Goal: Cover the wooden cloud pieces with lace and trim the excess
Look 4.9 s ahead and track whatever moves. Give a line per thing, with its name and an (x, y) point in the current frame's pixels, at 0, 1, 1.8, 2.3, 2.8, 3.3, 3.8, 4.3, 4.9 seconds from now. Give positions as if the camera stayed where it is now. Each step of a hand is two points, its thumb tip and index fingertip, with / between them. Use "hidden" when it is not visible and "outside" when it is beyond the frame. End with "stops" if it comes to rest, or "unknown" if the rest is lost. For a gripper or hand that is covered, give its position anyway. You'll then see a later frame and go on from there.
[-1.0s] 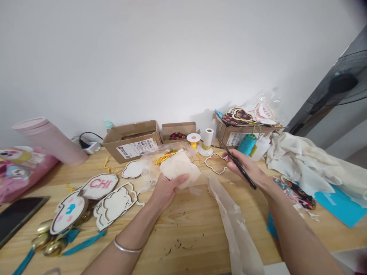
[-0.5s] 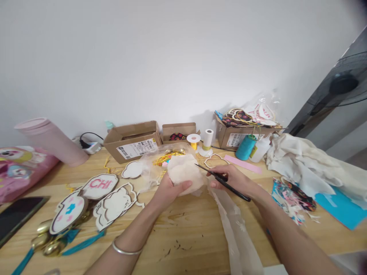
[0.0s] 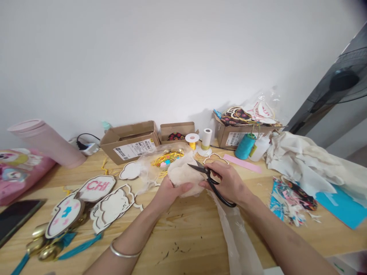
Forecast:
left hand: (193, 184)/(193, 168) (188, 179)/(186, 165) stops
right hand: (200, 183)/(202, 170) (203, 180)/(211, 178) (203, 179)/(207, 173) stops

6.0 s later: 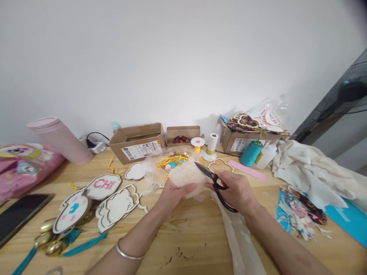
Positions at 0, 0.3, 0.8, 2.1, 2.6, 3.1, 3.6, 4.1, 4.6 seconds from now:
black scissors: (216, 183) (217, 183) (216, 184) (240, 175) (228, 188) (235, 179) (229, 196) (229, 194) (229, 190)
lace-covered wooden cloud piece: (188, 176) (187, 176) (188, 177) (176, 162) (188, 157) (189, 159) (185, 161) (190, 167) (191, 166)
left hand: (196, 185)/(195, 169) (195, 184)/(194, 171) (194, 185)/(193, 171) (178, 167)/(177, 161) (191, 158)/(188, 144) (197, 161)/(189, 148) (192, 163)/(184, 151) (196, 168)/(191, 158) (196, 169)/(191, 156)
right hand: (208, 184)/(214, 182) (207, 190)/(212, 183) (207, 187)/(215, 186) (230, 173)/(226, 180) (218, 176)/(209, 186) (222, 171)/(227, 187) (214, 193)/(215, 196) (216, 190)/(224, 194) (220, 188)/(226, 189)

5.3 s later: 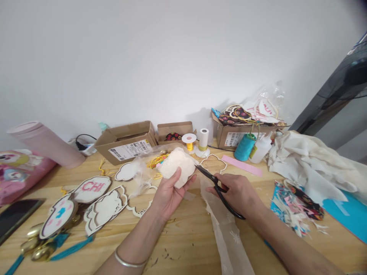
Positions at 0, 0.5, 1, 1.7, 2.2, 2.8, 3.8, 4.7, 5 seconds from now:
left hand: (181, 168)/(179, 157) (182, 169)/(177, 155) (182, 170)/(179, 157) (183, 169)/(178, 157) (184, 169)/(183, 159) (184, 170)/(182, 161) (182, 169)/(181, 160) (186, 171)/(185, 160) (186, 172)/(186, 161)
right hand: (209, 185)/(217, 186) (210, 185)/(217, 182) (210, 187)/(217, 185) (210, 184)/(216, 182) (209, 183)/(215, 180) (209, 183)/(216, 180) (208, 189)/(213, 178) (209, 183)/(214, 177) (211, 182)/(217, 179)

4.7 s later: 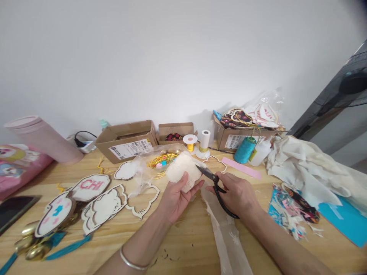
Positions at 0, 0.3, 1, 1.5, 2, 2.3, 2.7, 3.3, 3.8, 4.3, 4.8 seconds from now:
right hand: (210, 184)/(215, 179) (212, 184)/(218, 181) (213, 186)/(217, 181) (213, 187)/(216, 180) (214, 185)/(219, 182) (214, 184)/(218, 180) (214, 185)/(217, 181) (217, 184)/(221, 180) (217, 188)/(227, 189) stops

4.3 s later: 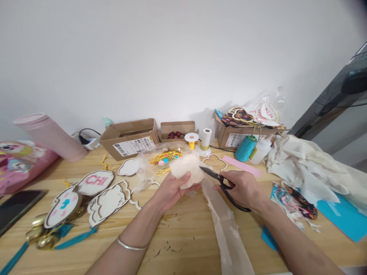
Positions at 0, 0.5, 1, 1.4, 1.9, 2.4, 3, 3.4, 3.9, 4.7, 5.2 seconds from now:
black scissors: (224, 184) (224, 185) (224, 183) (226, 184) (235, 173) (224, 169) (225, 166) (225, 166) (217, 168) (218, 181) (211, 182)
lace-covered wooden cloud piece: (187, 169) (187, 170) (187, 170) (186, 168) (187, 171) (193, 178) (197, 169) (197, 165) (190, 182) (179, 171) (184, 175)
left hand: (191, 172)/(192, 159) (192, 173)/(193, 161) (192, 174)/(194, 162) (189, 171)/(190, 159) (190, 172)/(191, 161) (194, 178)/(194, 167) (178, 159)/(198, 168) (175, 157)/(196, 172) (192, 175)/(191, 169) (183, 168)/(179, 156) (188, 172)/(185, 162)
right hand: (218, 184)/(227, 186) (217, 183)/(226, 186) (217, 186)/(228, 187) (218, 190)/(223, 187) (225, 173)/(222, 172) (208, 176)/(210, 167) (212, 167)/(213, 157) (210, 167)/(214, 156) (208, 167)/(207, 162) (208, 185)/(212, 181) (201, 188)/(203, 176)

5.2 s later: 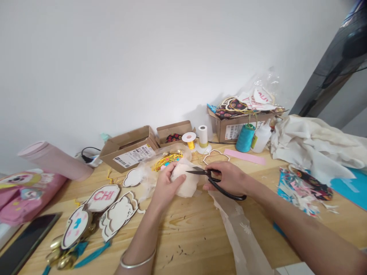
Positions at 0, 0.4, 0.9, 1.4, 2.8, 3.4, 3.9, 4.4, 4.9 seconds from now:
right hand: (204, 188)/(205, 175) (206, 182)/(207, 169) (205, 181)/(209, 171) (204, 179)/(212, 174) (207, 182)/(214, 175) (207, 182)/(212, 175) (207, 182)/(213, 176) (209, 181)/(214, 176) (208, 187)/(216, 178)

